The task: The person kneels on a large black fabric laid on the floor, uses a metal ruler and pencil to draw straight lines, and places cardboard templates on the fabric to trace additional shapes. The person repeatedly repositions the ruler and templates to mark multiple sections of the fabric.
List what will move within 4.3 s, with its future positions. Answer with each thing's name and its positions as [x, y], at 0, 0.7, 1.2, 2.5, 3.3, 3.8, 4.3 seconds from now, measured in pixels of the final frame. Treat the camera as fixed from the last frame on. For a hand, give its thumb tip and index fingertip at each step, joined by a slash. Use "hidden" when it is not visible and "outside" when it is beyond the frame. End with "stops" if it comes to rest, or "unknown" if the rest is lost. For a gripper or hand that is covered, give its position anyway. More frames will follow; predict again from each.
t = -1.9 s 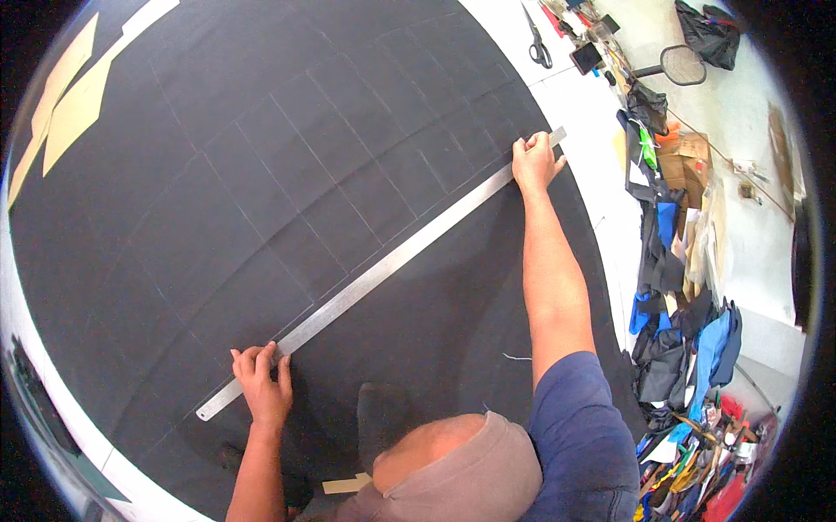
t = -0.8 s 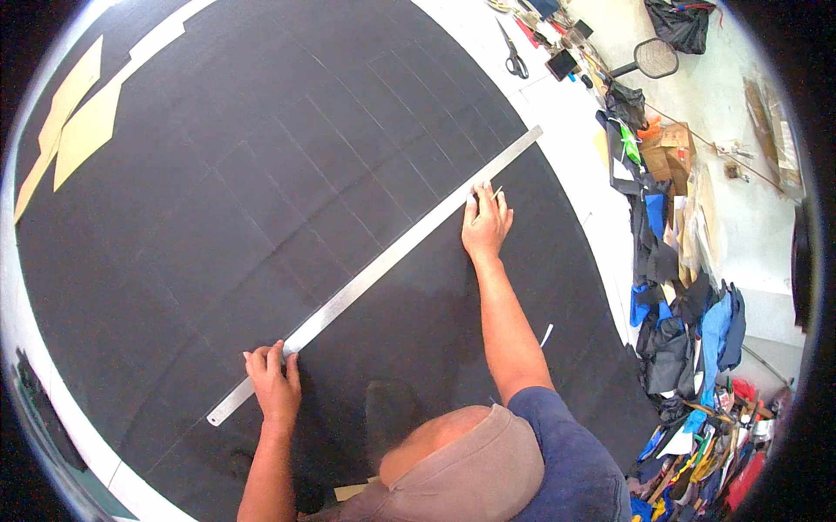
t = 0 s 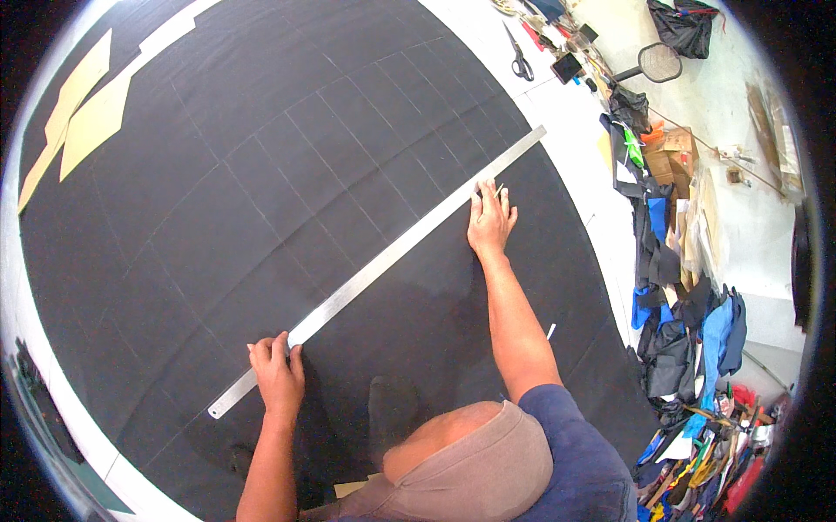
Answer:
long metal ruler: [380, 265] [380, 276] [385, 278] [380, 265] [388, 280] [376, 291] [384, 284]
yellow pencil: [499, 191] [505, 189] [508, 191] [498, 191] [508, 190] [379, 276] [354, 288]
left hand: [295, 350]/[283, 335] [301, 350]/[287, 335] [300, 349]/[288, 335] [295, 350]/[283, 335] [318, 353]/[290, 331] [407, 345]/[376, 299] [403, 345]/[378, 302]
right hand: [475, 197]/[480, 182] [478, 194]/[484, 180] [481, 196]/[487, 182] [473, 197]/[480, 184] [483, 198]/[489, 181] [368, 280]/[362, 273] [345, 295]/[345, 288]

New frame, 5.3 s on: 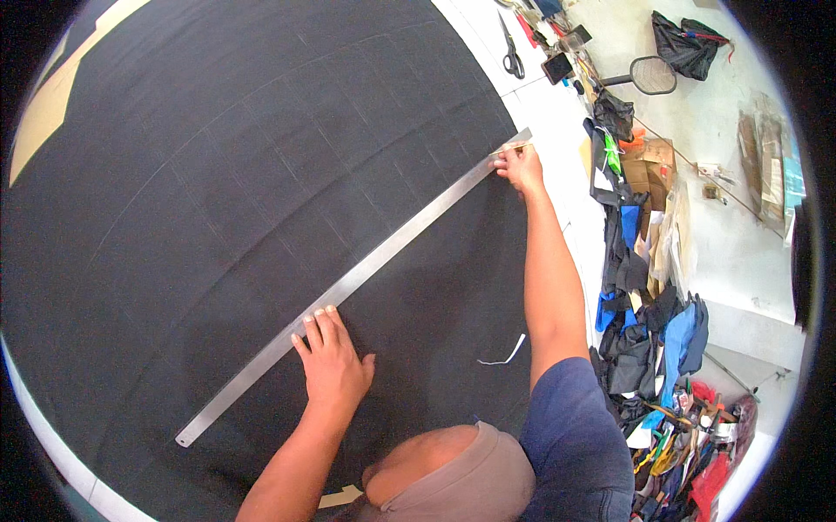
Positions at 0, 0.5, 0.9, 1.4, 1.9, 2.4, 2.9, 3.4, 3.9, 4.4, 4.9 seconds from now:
long metal ruler: [355, 277] [358, 281] [354, 278] [295, 243] [208, 217] [208, 217] [209, 226] [161, 317] [131, 352] [97, 376] [97, 376]
yellow pencil: [513, 149] [531, 138] [475, 186] [353, 293] [461, 386] [28, 339] [102, 337] [93, 388] [80, 390] [264, 520] outside
left hand: [369, 358]/[328, 310] [369, 361]/[329, 311] [370, 360]/[328, 311] [286, 346]/[247, 302] [118, 441]/[102, 418] [147, 490]/[148, 495] [116, 484]/[116, 493] [121, 475]/[118, 484] [121, 476]/[120, 486] [107, 462]/[110, 474] [102, 452]/[96, 448]
right hand: [504, 144]/[505, 148] [522, 136]/[523, 138] [385, 249]/[387, 246] [340, 299]/[341, 284] [437, 390]/[405, 362] [36, 366]/[45, 321] [111, 358]/[104, 339] [102, 406]/[90, 389] [93, 406]/[79, 396] [40, 409]/[34, 382] outside

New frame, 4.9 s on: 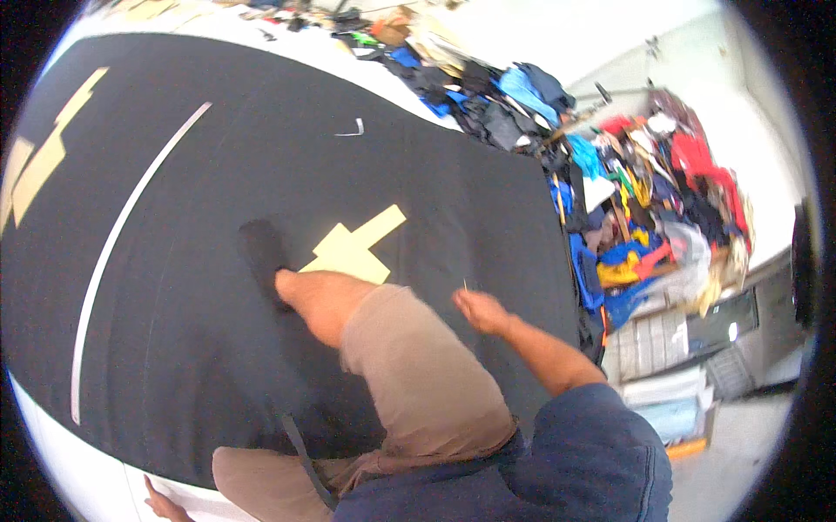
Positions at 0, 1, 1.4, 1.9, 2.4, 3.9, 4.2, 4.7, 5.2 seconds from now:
yellow pencil: [465, 287] [507, 295] [374, 349] [330, 431] hidden hidden hidden hidden hidden
left hand: [140, 474]/[144, 496] [199, 454]/[166, 466] [192, 460]/[167, 468] outside outside unknown
right hand: [457, 303]/[459, 302] [489, 300]/[482, 297] [370, 370]/[350, 359] [359, 464]/[333, 457] [297, 381]/[310, 388] unknown

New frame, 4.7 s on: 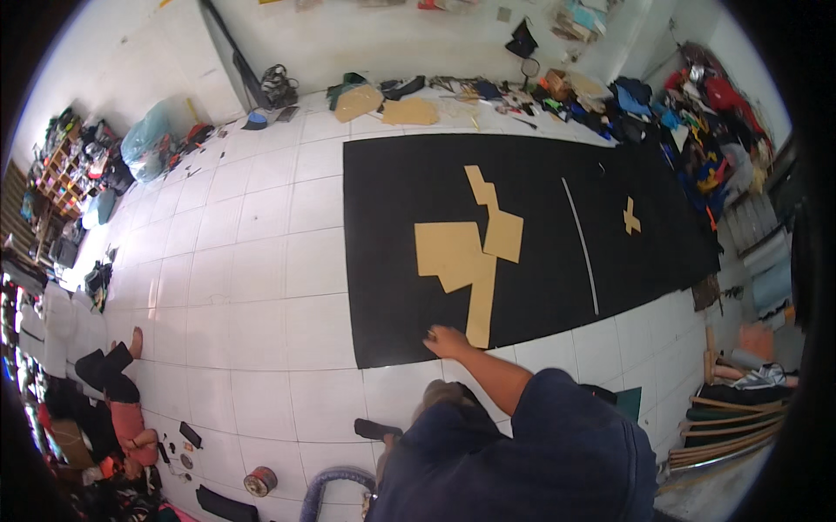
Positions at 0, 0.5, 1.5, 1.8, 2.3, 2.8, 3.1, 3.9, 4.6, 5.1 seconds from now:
yellow pencil: hidden hidden hidden hidden hidden [354, 339] [363, 338] [296, 344] [285, 363] [300, 388]
large black fabric: [536, 241] [536, 241] [536, 241] [536, 241] [430, 251] [422, 251] [423, 246] [415, 253] [412, 257] [413, 260]
left hand: [348, 501]/[352, 502] [200, 397]/[203, 398] [220, 263]/[220, 265] [232, 274]/[231, 276] [334, 223]/[334, 221] [358, 199]/[358, 200] [356, 195]/[353, 198] [298, 207]/[296, 209] [292, 201]/[289, 203] [292, 200]/[291, 196]
right hand: [425, 345]/[432, 340] [398, 391]/[407, 389] [196, 280]/[200, 286] [190, 276]/[193, 279] [353, 329]/[363, 328] [355, 341]/[365, 338] [361, 341]/[366, 341] [293, 344]/[297, 346] [281, 362]/[290, 364] [303, 382]/[306, 387]

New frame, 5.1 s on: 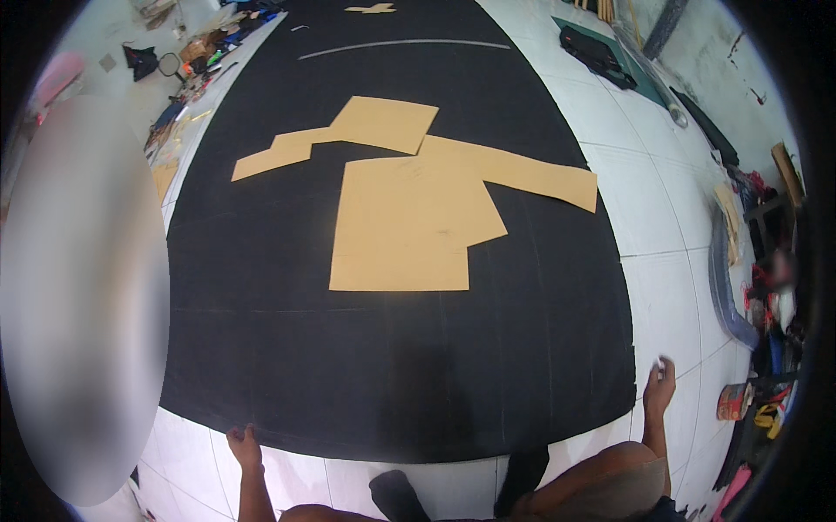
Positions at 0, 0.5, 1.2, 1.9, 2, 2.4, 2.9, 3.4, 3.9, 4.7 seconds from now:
yellow pencil: [660, 368] [615, 498] [753, 402] hidden hidden hidden hidden hidden hidden outside
large black fabric: [398, 189] [369, 137] stops
left hand: [244, 432]/[236, 433] outside outside/[203, 513] [734, 438]/[687, 451] [690, 427]/[638, 448] [711, 73]/[691, 83] [652, 57]/[650, 75] outside/[569, 9] outside outside
right hand: [649, 367]/[654, 360] [600, 506]/[611, 488] unknown

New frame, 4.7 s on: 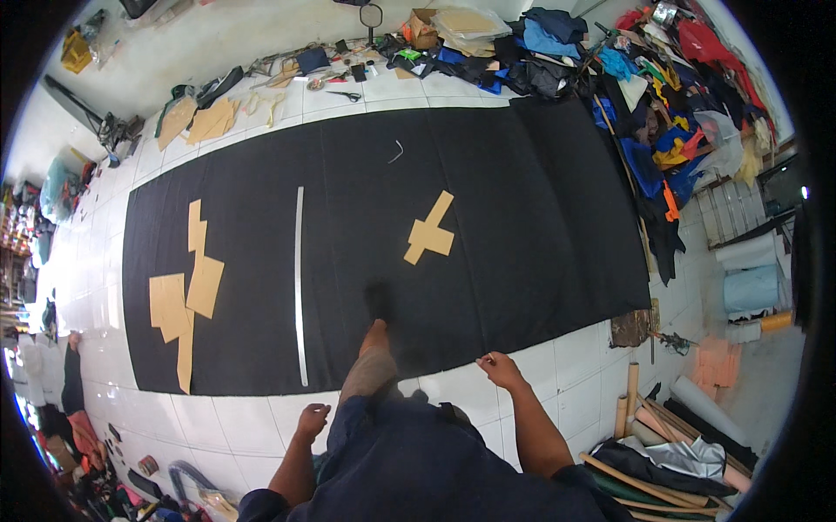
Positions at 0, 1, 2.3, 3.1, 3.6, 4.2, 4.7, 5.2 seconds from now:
yellow pencil: [487, 360] [507, 149] hidden [390, 32] [359, 78] [249, 155] [254, 251] [254, 284]
left hand: [329, 406]/[324, 407] [289, 233]/[289, 246] [333, 135]/[336, 146] [456, 147]/[461, 156] [504, 164]/[506, 160] [462, 222]/[464, 223] [453, 271]/[455, 273] [370, 485]/[377, 482]
right hand: [479, 362]/[485, 362] [494, 152]/[497, 160] [447, 42]/[451, 46] [389, 38]/[392, 39] [363, 83]/[364, 84] [264, 167]/[265, 161] [258, 252]/[257, 241] [260, 294]/[267, 279]

